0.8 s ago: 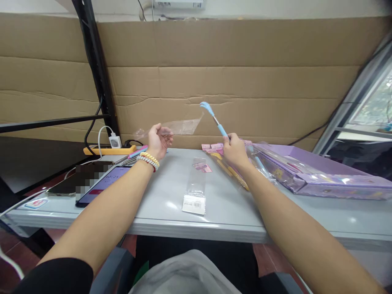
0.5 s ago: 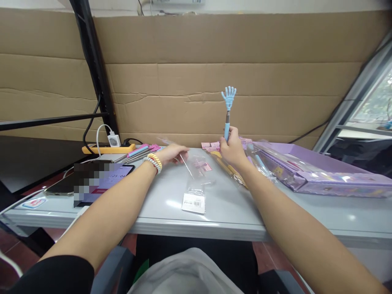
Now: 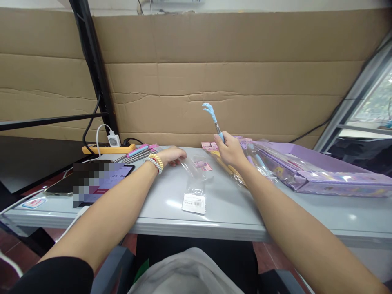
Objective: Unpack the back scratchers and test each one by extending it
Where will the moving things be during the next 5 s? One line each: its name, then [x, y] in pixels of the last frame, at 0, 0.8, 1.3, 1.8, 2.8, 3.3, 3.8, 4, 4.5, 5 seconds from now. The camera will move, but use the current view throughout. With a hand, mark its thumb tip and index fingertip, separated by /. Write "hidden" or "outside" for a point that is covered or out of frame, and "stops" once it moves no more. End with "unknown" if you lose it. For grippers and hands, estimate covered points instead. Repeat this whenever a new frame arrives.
blue hand-shaped telescopic back scratcher: [217, 127] [219, 138] [219, 144] [208, 148] [195, 146] [205, 131] [218, 137] [219, 135] [221, 132] [223, 136]
blue handle grip: [222, 140] [215, 155] [204, 149] [195, 153] [182, 148] [155, 135] [141, 134] [140, 133] [139, 134] [152, 141]
left hand: [187, 158]/[185, 158] [184, 163]/[177, 164] [190, 162]/[180, 156] [205, 152]/[207, 153] [199, 145]/[197, 147] [174, 135]/[175, 138] [158, 135]/[159, 136] [155, 134]/[157, 134] [152, 134]/[155, 133] [167, 141]/[169, 141]
right hand: [215, 136]/[222, 145] [213, 137]/[220, 147] [212, 141]/[210, 146] [203, 144]/[205, 148] [208, 136]/[212, 146] unknown

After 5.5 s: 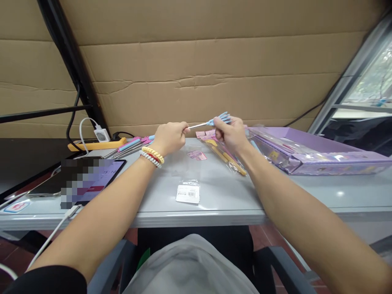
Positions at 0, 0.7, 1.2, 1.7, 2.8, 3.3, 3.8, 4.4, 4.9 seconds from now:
blue hand-shaped telescopic back scratcher: [195, 127] [202, 130] [206, 131] [209, 126] [241, 114] [244, 113] stops
blue handle grip: [170, 133] [185, 141] [190, 143] [192, 140] [196, 148] [199, 150] [199, 149] [197, 145] [198, 149]
left hand: [187, 131]/[187, 133] [199, 135]/[192, 141] [202, 136]/[198, 141] [203, 135]/[198, 142] [214, 144]/[210, 142] [218, 149]/[212, 147] [218, 150]/[208, 154] [219, 151]/[206, 143] [218, 151]/[210, 149]
right hand: [211, 118]/[217, 129] [207, 119]/[209, 130] [200, 127]/[205, 135] [216, 109]/[221, 122] [218, 111]/[224, 132] [212, 119]/[227, 132] [210, 127]/[228, 133] [216, 122]/[225, 129] [212, 125]/[227, 133]

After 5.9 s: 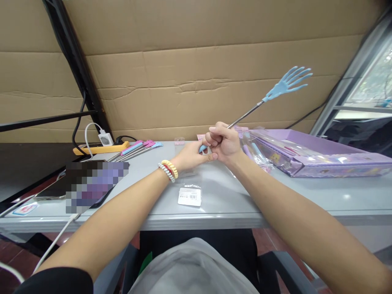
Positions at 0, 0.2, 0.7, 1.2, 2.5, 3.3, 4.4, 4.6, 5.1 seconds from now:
blue hand-shaped telescopic back scratcher: [245, 115] [243, 114] [242, 114] [251, 118] [250, 106] [257, 120] [256, 111] [258, 114] [267, 119]
left hand: [219, 157]/[209, 154] [220, 155]/[210, 153] [219, 157]/[209, 156] [218, 151]/[211, 151] [220, 153]/[208, 144] [217, 150]/[206, 148] [218, 155]/[209, 153] [218, 154]/[207, 153] [216, 150]/[203, 150]

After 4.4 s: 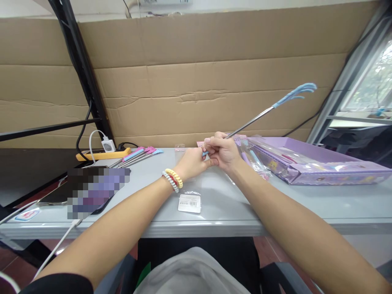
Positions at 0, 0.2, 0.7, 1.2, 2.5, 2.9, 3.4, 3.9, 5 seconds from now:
blue hand-shaped telescopic back scratcher: [252, 121] [254, 123] [263, 128] [256, 123] [268, 124] [281, 120] [277, 124] [276, 112] [273, 112]
left hand: [218, 162]/[209, 159] [217, 161]/[207, 159] [215, 158]/[202, 156] [218, 159]/[204, 155] [217, 159]/[201, 157] [218, 162]/[207, 153] [215, 162]/[200, 161] [218, 161]/[211, 154] [220, 160]/[204, 165]
right hand: [206, 141]/[224, 147] [207, 141]/[224, 147] [215, 134]/[228, 146] [218, 135]/[228, 144] [223, 134]/[230, 144] [210, 142]/[221, 147] [215, 139]/[225, 148] [213, 132]/[223, 145] [231, 118]/[228, 144]

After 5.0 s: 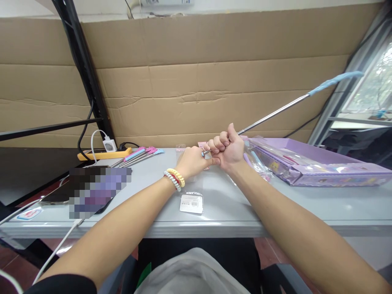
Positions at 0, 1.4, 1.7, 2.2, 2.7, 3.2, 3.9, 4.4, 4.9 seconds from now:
blue hand-shaped telescopic back scratcher: [276, 113] [279, 116] [268, 106] [228, 103] [226, 104] [222, 106] [224, 105] [236, 115] [240, 130]
blue handle grip: [195, 158] [197, 156] [196, 152] [201, 146] [199, 146] [182, 145] [167, 159] [162, 162] [162, 162]
left hand: [221, 160]/[205, 165] [213, 151]/[206, 156] [197, 151]/[201, 154] [204, 144]/[206, 139] [206, 143]/[208, 140] [190, 142]/[188, 149] [179, 160]/[177, 159] [193, 149]/[191, 151] [205, 151]/[204, 156]
right hand: [233, 118]/[230, 145] [222, 123]/[226, 145] [223, 121]/[222, 142] [207, 131]/[206, 147] [205, 133]/[201, 146] [204, 133]/[204, 151] [205, 132]/[205, 151] [206, 132]/[205, 151] [211, 129]/[208, 145]

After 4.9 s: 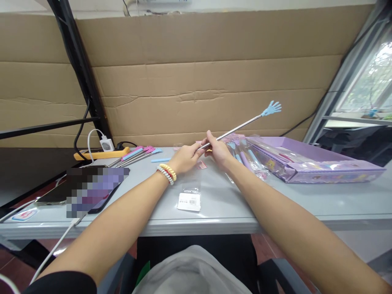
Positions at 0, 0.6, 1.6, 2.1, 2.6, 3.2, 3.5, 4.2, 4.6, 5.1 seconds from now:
blue hand-shaped telescopic back scratcher: [236, 129] [200, 144] [198, 154] [197, 156] [197, 157] [196, 157] [193, 156] [193, 153] [187, 142] [159, 144]
left hand: [202, 150]/[201, 155] [174, 141]/[167, 154] [186, 149]/[181, 157] [185, 154]/[182, 161] [184, 154]/[181, 160] [185, 150]/[180, 160] [196, 157]/[187, 159] [192, 154]/[187, 157] [177, 146]/[179, 147] [158, 150]/[155, 148]
right hand: [208, 128]/[205, 144] [249, 123]/[244, 132] [206, 142]/[212, 155] [203, 146]/[211, 159] [202, 145]/[210, 159] [201, 149]/[207, 161] [200, 150]/[210, 160] [201, 157]/[207, 158] [203, 149]/[205, 136] [201, 155]/[202, 143]

